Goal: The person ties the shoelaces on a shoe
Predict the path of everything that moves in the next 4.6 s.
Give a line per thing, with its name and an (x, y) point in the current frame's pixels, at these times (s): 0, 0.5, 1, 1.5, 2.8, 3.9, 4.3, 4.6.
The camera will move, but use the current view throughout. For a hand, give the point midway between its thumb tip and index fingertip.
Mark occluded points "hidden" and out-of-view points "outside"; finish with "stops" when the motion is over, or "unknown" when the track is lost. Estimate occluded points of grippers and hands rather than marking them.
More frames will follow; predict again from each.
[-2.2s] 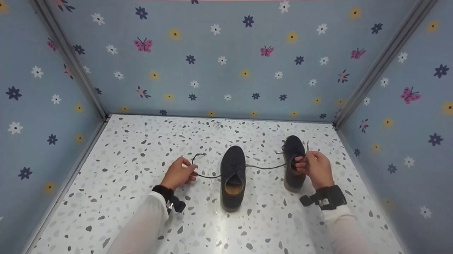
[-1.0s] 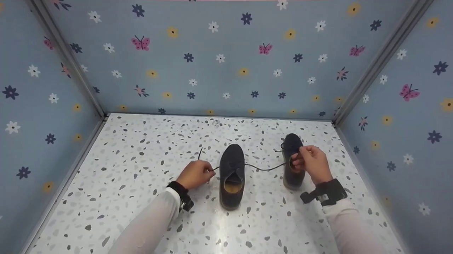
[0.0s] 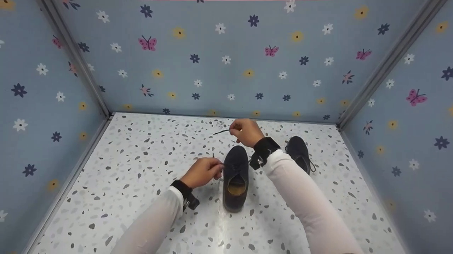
left hand: (219, 165) (219, 165) (220, 163) (220, 162) (215, 155) (216, 168) (237, 191) (250, 197)
right hand: (224, 128) (234, 131) (231, 157) (227, 160) (232, 162) (238, 154) stops

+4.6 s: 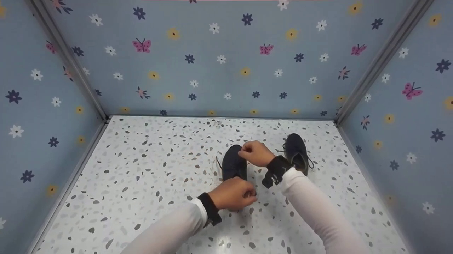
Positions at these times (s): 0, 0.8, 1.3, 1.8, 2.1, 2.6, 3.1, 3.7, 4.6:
left hand: (249, 196) (228, 167) (230, 159) (230, 159) (231, 159) (229, 159) (227, 159) stops
right hand: (237, 151) (236, 152) (233, 152) (234, 150) (236, 155) (231, 175) (231, 178) (242, 164) (232, 164)

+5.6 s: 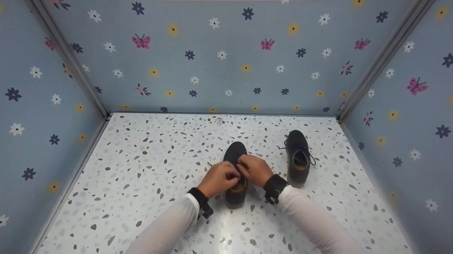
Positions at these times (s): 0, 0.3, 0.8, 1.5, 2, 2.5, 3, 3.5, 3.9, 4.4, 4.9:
left hand: (234, 174) (229, 167) (230, 160) (230, 163) (229, 162) (229, 161) (225, 159) (222, 159) (225, 157) (222, 158) (221, 158)
right hand: (234, 161) (234, 162) (234, 163) (234, 164) (234, 163) (237, 167) (245, 166) (248, 162) stops

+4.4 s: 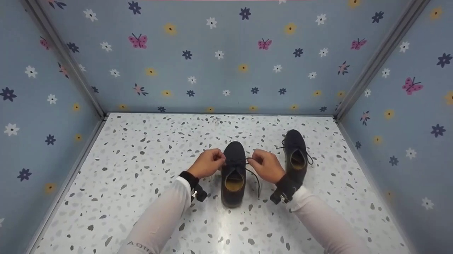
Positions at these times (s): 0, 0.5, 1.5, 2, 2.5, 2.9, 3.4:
left hand: (220, 157) (219, 158) (217, 160) (211, 158) (208, 159) (203, 159) (204, 162)
right hand: (246, 159) (246, 160) (249, 162) (252, 160) (256, 160) (262, 160) (262, 162)

